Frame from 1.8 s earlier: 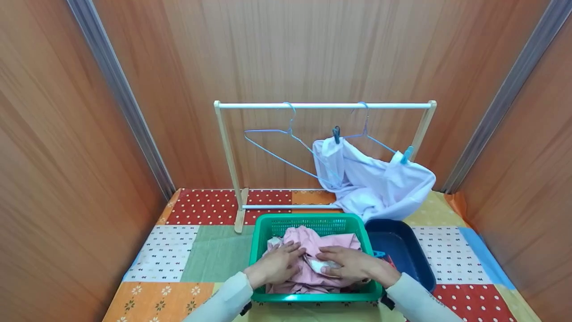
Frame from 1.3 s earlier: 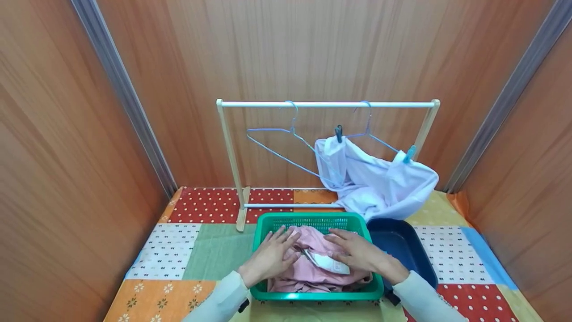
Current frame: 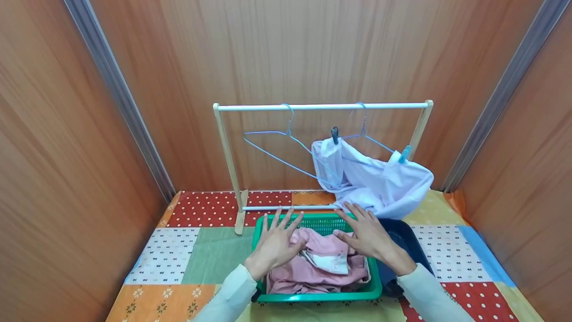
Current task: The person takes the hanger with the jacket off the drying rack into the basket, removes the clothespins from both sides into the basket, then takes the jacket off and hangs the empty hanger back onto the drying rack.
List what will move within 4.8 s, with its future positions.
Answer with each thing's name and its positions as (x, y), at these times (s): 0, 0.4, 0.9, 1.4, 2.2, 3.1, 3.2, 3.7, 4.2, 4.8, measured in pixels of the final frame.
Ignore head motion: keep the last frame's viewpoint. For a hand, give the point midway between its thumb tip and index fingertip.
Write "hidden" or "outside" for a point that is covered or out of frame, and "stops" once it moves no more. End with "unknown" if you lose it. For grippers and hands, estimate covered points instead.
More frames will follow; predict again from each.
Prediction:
lavender wire hanger: (363, 139) (363, 139) (363, 139) (363, 139) (363, 139) (363, 139) (363, 139) (364, 138) (367, 130) (371, 129)
dark teal clothespin: (335, 135) (335, 135) (335, 135) (335, 135) (335, 135) (335, 135) (335, 135) (335, 134) (337, 125) (340, 123)
right hand: (331, 221) (349, 209) (377, 185) (404, 170) (408, 165) (402, 166) (403, 166) (406, 166) (411, 159) (412, 161)

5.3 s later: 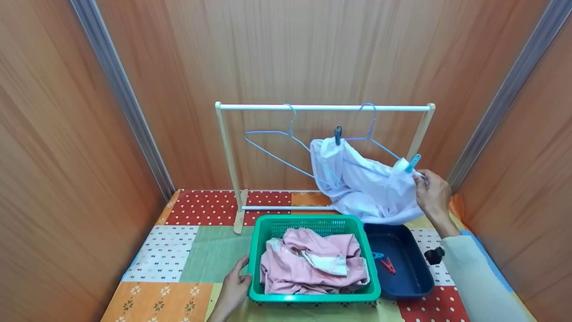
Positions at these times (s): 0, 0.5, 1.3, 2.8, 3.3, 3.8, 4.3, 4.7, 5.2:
white jacket: (366, 184) (367, 193) (368, 203) (351, 202) (330, 204) (315, 204) (309, 211) (313, 226) (312, 229)
lavender wire hanger: (369, 142) (368, 157) (365, 182) (337, 198) (320, 196) (311, 195) (317, 193) (318, 207) (313, 222)
light blue clothespin: (413, 163) (412, 178) (409, 206) (387, 213) (374, 206) (366, 201) (370, 201) (368, 214) (359, 226)
dark teal clothespin: (338, 135) (337, 149) (333, 177) (307, 193) (285, 193) (272, 194) (270, 193) (275, 209) (273, 221)
right hand: (413, 174) (411, 190) (409, 214) (387, 220) (374, 212) (365, 207) (366, 210) (366, 223) (358, 234)

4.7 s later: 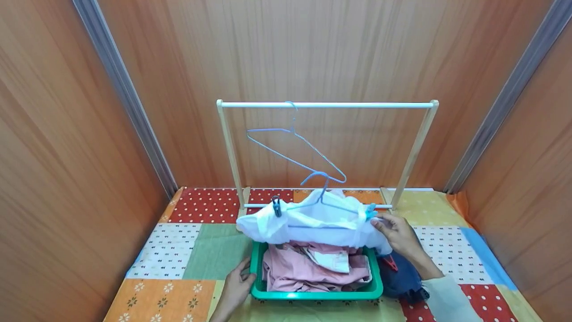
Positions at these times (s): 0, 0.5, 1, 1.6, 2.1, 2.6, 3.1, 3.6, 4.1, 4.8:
lavender wire hanger: (320, 205) (315, 220) (316, 229) (314, 224) stops
light blue clothespin: (370, 212) (361, 224) (359, 232) (356, 227) stops
dark teal clothespin: (277, 207) (275, 219) (277, 230) (277, 225) stops
left hand: (249, 265) (249, 265) (249, 266) (234, 250) (259, 234) (265, 234) stops
right hand: (368, 221) (360, 231) (356, 237) (354, 237) (354, 238) (353, 236) (354, 234) (360, 225) (353, 224) (353, 225)

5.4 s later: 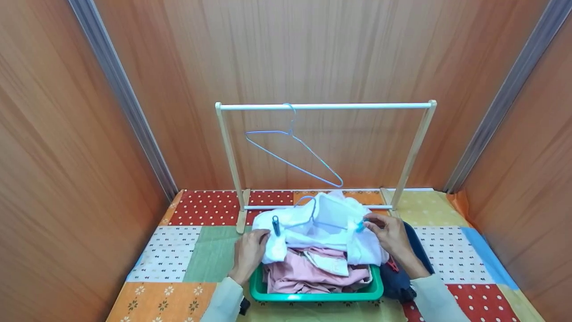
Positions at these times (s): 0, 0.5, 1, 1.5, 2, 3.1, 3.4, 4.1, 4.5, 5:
light blue clothespin: (361, 226) (375, 223) (402, 228) (404, 243) (401, 257) stops
right hand: (361, 221) (378, 217) (396, 226) (399, 241) (398, 239) (354, 230) (336, 235) (295, 240) (278, 235) (269, 222)

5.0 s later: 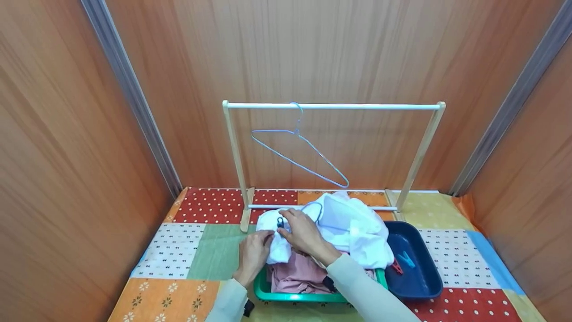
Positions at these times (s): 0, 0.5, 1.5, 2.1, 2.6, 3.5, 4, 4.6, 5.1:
dark teal clothespin: (281, 224) (281, 225) (280, 224) (284, 219) (296, 213) (349, 209) (385, 216) (401, 235) (406, 247)
right hand: (274, 222) (272, 225) (271, 224) (274, 218) (286, 216) (341, 205) (377, 213) (393, 229) (398, 240)

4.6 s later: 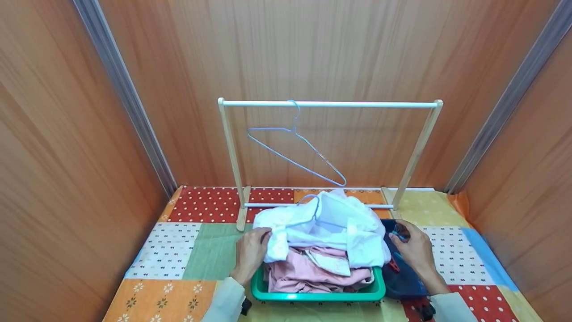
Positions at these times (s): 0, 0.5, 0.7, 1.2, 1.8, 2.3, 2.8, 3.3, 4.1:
dark teal clothespin: (398, 233) (403, 244) (402, 246) (401, 249) (399, 253) (399, 253) hidden hidden hidden
right hand: (390, 227) (395, 238) (393, 236) (371, 226) (343, 225) (345, 231) (353, 235) (364, 234) (377, 242)

